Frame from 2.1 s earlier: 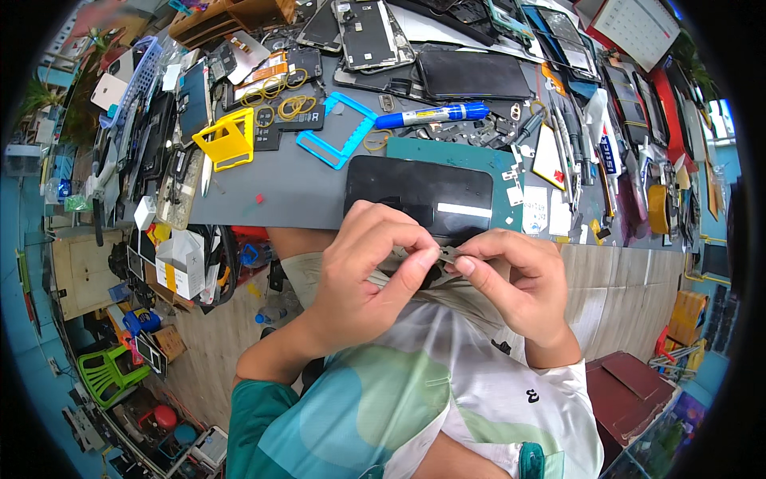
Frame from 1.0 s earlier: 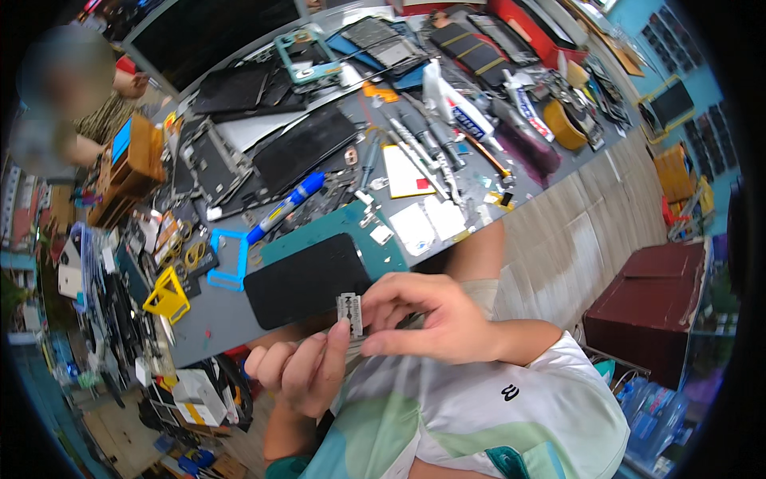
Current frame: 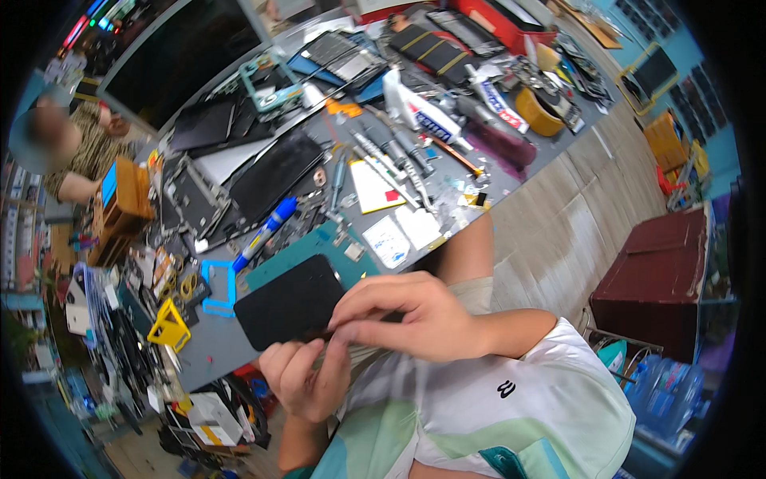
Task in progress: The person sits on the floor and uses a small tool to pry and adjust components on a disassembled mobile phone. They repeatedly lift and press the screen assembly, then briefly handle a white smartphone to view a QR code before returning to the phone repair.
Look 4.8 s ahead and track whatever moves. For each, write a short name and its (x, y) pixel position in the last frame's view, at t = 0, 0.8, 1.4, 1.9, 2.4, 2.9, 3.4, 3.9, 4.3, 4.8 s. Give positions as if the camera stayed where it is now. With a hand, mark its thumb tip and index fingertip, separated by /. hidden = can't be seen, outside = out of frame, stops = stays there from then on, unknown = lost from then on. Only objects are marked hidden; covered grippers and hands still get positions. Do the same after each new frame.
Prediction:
double-edge razor blade: (328, 335) (309, 257) (305, 263) (306, 262) (310, 262) hidden hidden hidden (304, 264) hidden
left hand: (335, 342)/(339, 338) (322, 340)/(272, 287) (322, 336)/(274, 287) (322, 336)/(274, 287) (321, 335)/(274, 287) (320, 333)/(276, 287) (324, 334)/(273, 284) stops
right hand: (347, 336)/(338, 323) (324, 254)/(314, 248) (322, 260)/(305, 254) (323, 259)/(305, 253) (332, 260)/(307, 256) (324, 260)/(314, 255) (323, 270)/(311, 260) (313, 263)/(312, 255) (311, 257)/(309, 251) (313, 265)/(312, 257)

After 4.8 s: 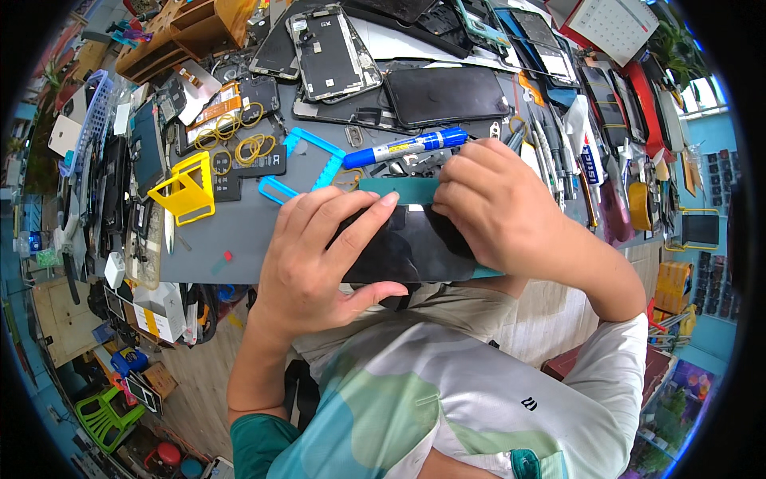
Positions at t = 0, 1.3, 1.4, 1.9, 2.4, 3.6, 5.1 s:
double-edge razor blade: hidden (446, 208) (445, 210) (450, 212) (450, 216) (449, 242) (457, 241)
left hand: (402, 292)/(388, 202) (392, 277)/(400, 193) (391, 276)/(400, 194) (388, 269)/(401, 200) (390, 267)/(404, 211) (410, 270)/(404, 224) (412, 256)/(397, 213)
right hand: (441, 212)/(449, 203) (462, 227)/(460, 205) (459, 228)/(460, 207) (464, 223)/(474, 215) (461, 228)/(475, 220) (467, 255)/(467, 243) (474, 268)/(477, 239)

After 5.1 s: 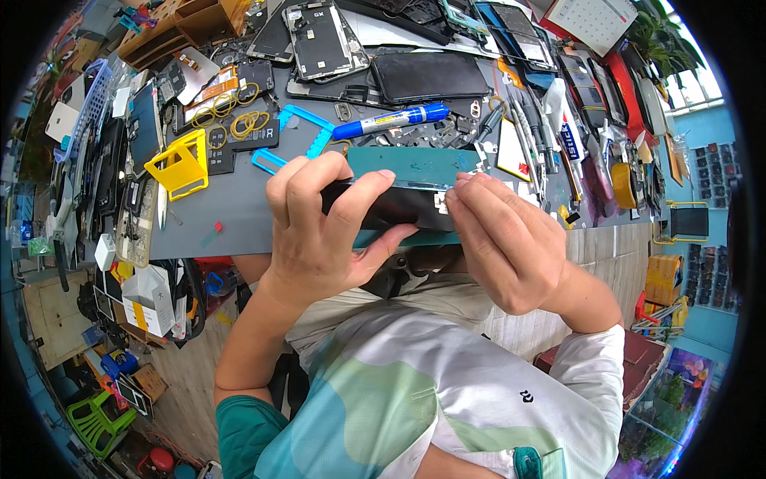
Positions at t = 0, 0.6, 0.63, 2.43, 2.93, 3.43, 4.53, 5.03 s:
right hand: (460, 231)/(461, 197) (458, 220)/(459, 204) (459, 219)/(459, 204) (460, 213)/(459, 201) (469, 235)/(460, 204) (453, 213)/(458, 197) (451, 209)/(458, 199) (477, 253)/(465, 208)

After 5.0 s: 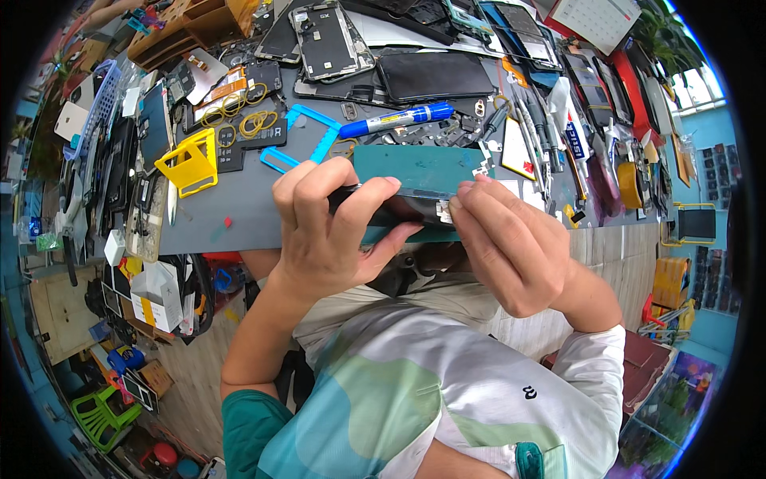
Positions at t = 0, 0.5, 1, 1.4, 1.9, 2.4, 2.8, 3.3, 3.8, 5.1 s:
double-edge razor blade: (444, 211) (459, 208) (464, 204) (457, 209) (459, 211) (457, 214) (464, 211) (464, 209) (465, 209) (457, 224)
right hand: (481, 251)/(468, 205) (488, 257)/(485, 210) (475, 213)/(476, 201) (484, 224)/(477, 206) (470, 231)/(479, 198) (475, 232)/(484, 212) (477, 220)/(478, 203) (474, 218)/(479, 207) (477, 220)/(478, 209) (470, 234)/(473, 219)

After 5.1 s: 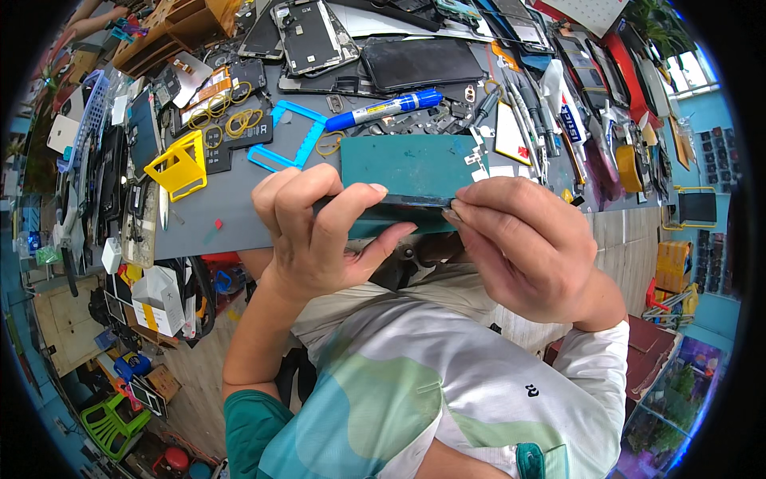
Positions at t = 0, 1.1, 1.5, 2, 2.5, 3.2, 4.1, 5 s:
black smartphone: (384, 207) (385, 204) (381, 201) (381, 185) (384, 187) (383, 192) (359, 192) (345, 196)
double-edge razor blade: (450, 213) (450, 214) (442, 207) (423, 142) (423, 142) (423, 142) (423, 142) hidden
left hand: (400, 227)/(375, 190) (400, 223)/(375, 186) (398, 220)/(378, 172) (385, 233)/(364, 140) (386, 236)/(362, 133) (386, 242)/(355, 136) (366, 239)/(320, 136) (357, 241)/(308, 148)
right hand: (464, 223)/(466, 207) (465, 223)/(466, 202) (455, 221)/(465, 183) (501, 192)/(529, 150) (500, 232)/(521, 204) (553, 201)/(569, 181) (417, 272)/(414, 259) (384, 268)/(377, 249)

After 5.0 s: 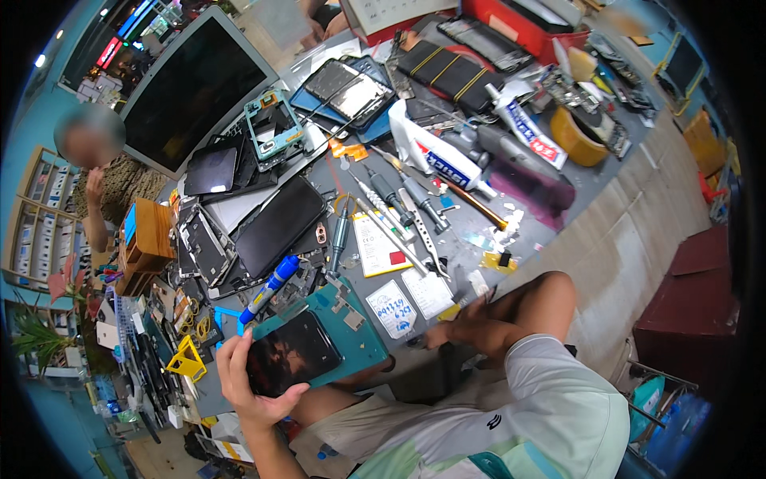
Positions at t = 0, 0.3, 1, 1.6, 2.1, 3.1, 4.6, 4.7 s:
black smartphone: (288, 356) (302, 345) (298, 344) (298, 344) (293, 344) (283, 345) (304, 354) (307, 356)
clear plastic bottle with black cap: (426, 339) (446, 363) (469, 338) (369, 327) (353, 315) (425, 328) (373, 383) (373, 383)
left hand: (313, 384)/(246, 333) (324, 369)/(265, 325) (327, 362)/(272, 326) (322, 363)/(269, 329) unknown
right hand: (427, 351)/(415, 336) (437, 377)/(425, 352) (472, 363)/(506, 319) (367, 347)/(412, 323) (351, 338)/(391, 318) (430, 337)/(418, 324) (335, 308)/(316, 276) (330, 304)/(311, 272)

